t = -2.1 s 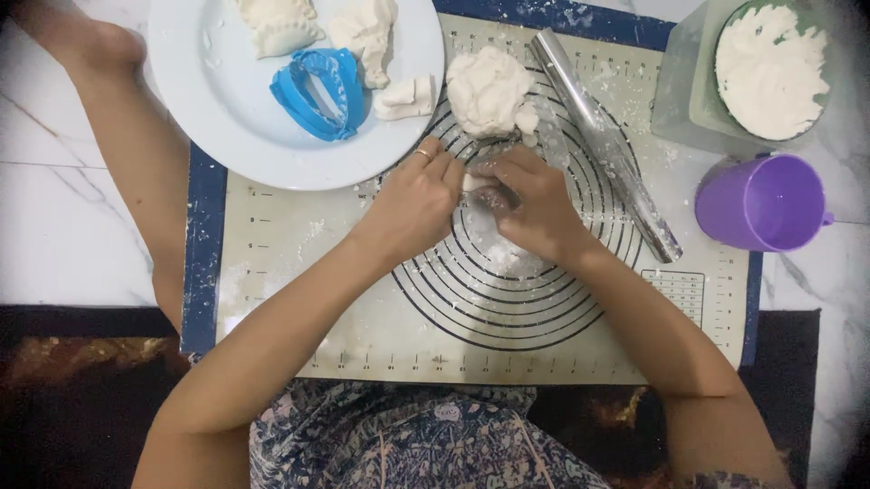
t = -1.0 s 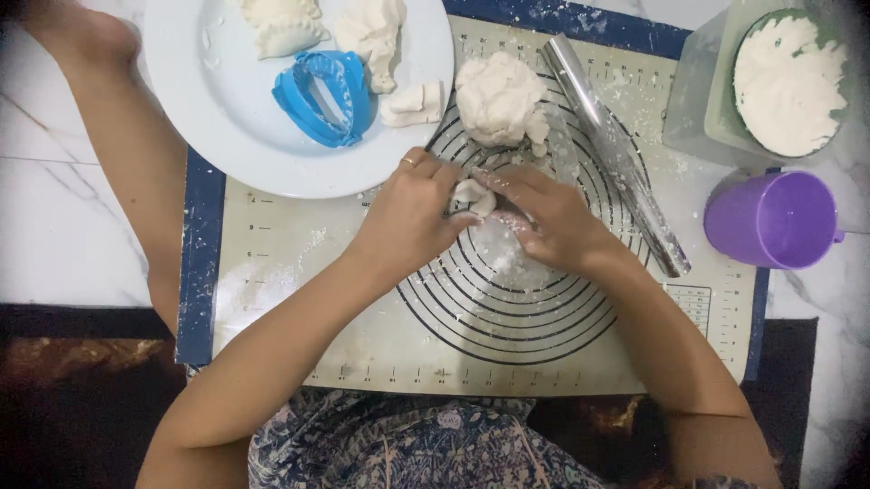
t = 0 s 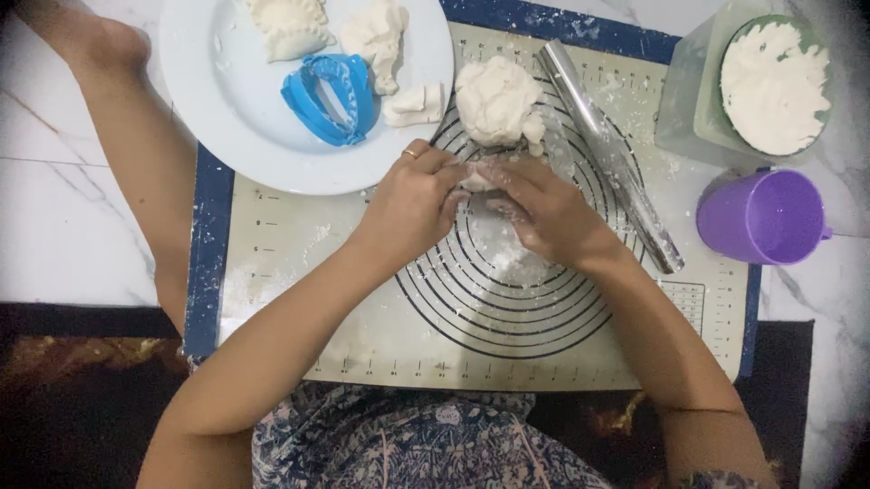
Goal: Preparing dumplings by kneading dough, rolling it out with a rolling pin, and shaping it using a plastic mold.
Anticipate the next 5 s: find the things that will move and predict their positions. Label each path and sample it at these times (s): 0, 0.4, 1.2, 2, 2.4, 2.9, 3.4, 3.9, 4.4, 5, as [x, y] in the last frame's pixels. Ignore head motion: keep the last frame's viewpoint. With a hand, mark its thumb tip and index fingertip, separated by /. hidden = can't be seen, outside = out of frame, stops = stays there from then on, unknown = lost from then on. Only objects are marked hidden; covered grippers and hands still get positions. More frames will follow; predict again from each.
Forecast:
small piece of white dough: [474, 181] [475, 198] [478, 185] [481, 195] [477, 193] [483, 198] [478, 199] [474, 196] [478, 181] [477, 198]
left hand: [463, 197]/[467, 179] [463, 209]/[465, 180] [458, 181]/[465, 175] [468, 209]/[465, 183] [467, 191]/[464, 188] [466, 188]/[474, 175] [478, 228]/[473, 164] [468, 212]/[463, 185] [457, 181]/[466, 176] [465, 211]/[461, 184]
right hand: [500, 199]/[481, 175] [487, 208]/[484, 182] [487, 186]/[484, 174] [488, 209]/[485, 194] [485, 197]/[484, 195] [506, 220]/[489, 191] [488, 222]/[482, 180] [483, 207]/[477, 182] [488, 184]/[478, 169] [495, 213]/[492, 192]

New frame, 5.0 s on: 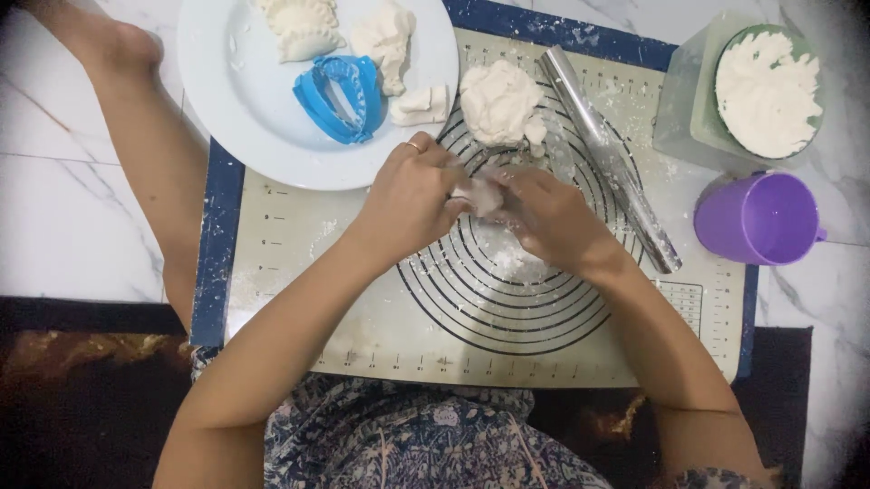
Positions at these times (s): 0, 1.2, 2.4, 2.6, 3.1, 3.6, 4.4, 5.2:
small piece of white dough: [478, 196] [480, 182] stops
left hand: [467, 208]/[463, 182] [459, 178]/[468, 164] [468, 194]/[470, 152] [473, 182]/[470, 146] [466, 204]/[464, 171] [459, 194]/[466, 174] [459, 179]/[468, 166] [470, 204]/[467, 138]
right hand: [497, 211]/[493, 190] [496, 201]/[478, 172] [485, 186]/[469, 167] [487, 179]/[470, 162] [499, 205]/[483, 191] [487, 197]/[481, 174] [511, 211]/[485, 176] [482, 193]/[471, 166]

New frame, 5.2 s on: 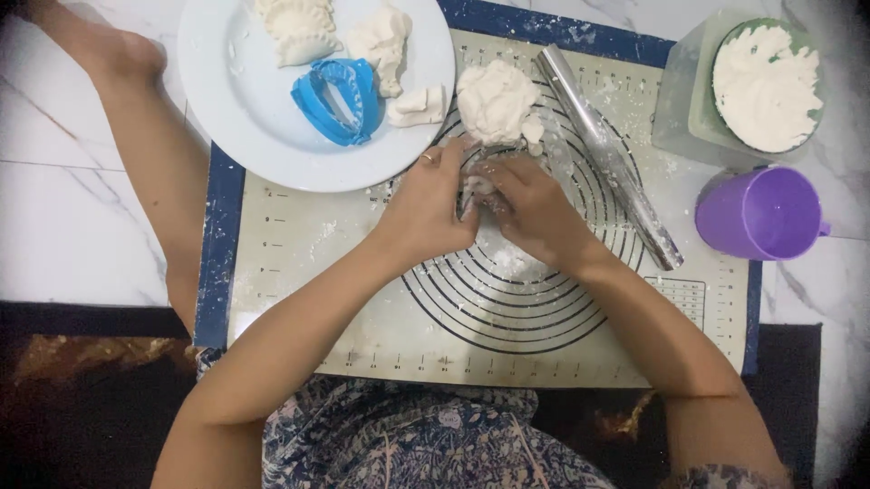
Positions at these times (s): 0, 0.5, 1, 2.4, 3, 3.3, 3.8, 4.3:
left hand: [473, 208]/[469, 143] [482, 213]/[478, 151] [487, 201]/[476, 164] [453, 192]/[471, 159] [448, 181]/[456, 154] [450, 179]/[457, 153] [464, 192]/[467, 166] [471, 206]/[468, 190]
right hand: [485, 197]/[474, 170] [492, 183]/[482, 176] [518, 212]/[485, 173] [499, 204]/[471, 183] [486, 193]/[464, 170] [487, 191]/[469, 170] [505, 204]/[488, 164] [492, 205]/[480, 177]

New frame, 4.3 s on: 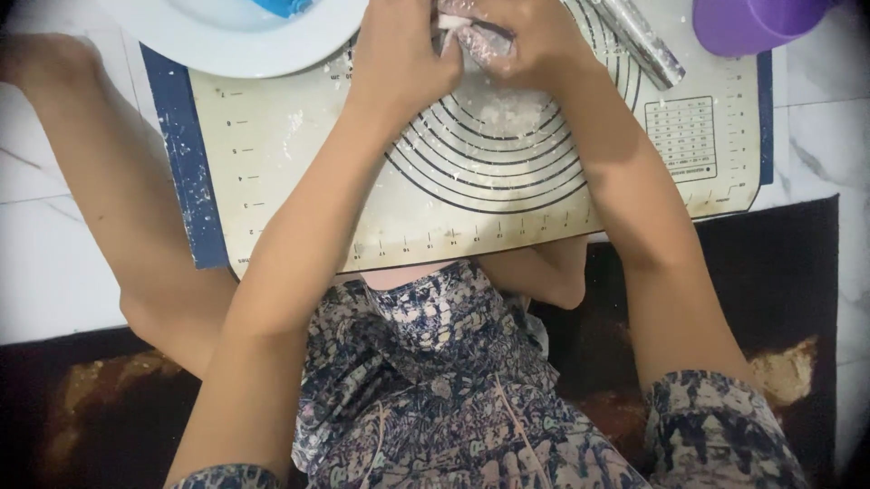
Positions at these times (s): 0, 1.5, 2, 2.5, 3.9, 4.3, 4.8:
left hand: [449, 36]/[440, 5] [453, 43]/[444, 10] [455, 42]/[445, 17] [451, 43]/[443, 19] stops
right hand: [474, 44]/[452, 5] [480, 52]/[468, 13] unknown

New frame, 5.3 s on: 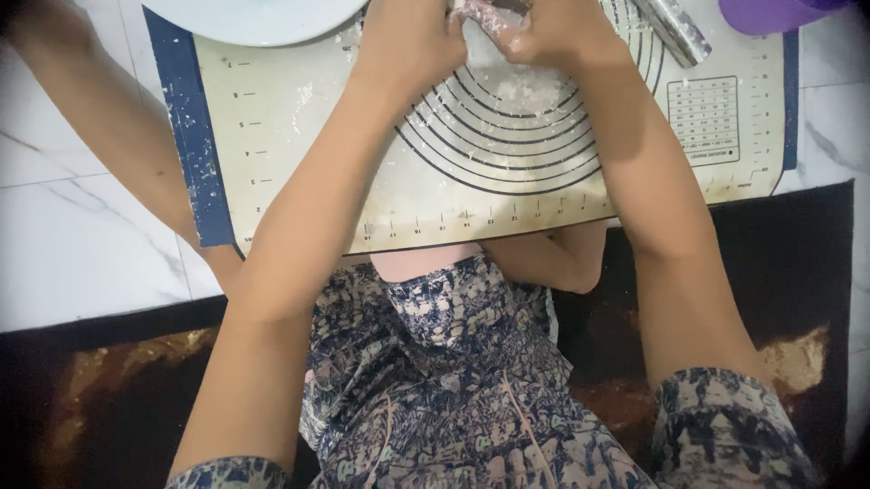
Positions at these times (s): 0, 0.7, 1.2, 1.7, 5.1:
right hand: [484, 16]/outside [486, 24]/outside [491, 16]/[488, 9] [493, 32]/outside unknown

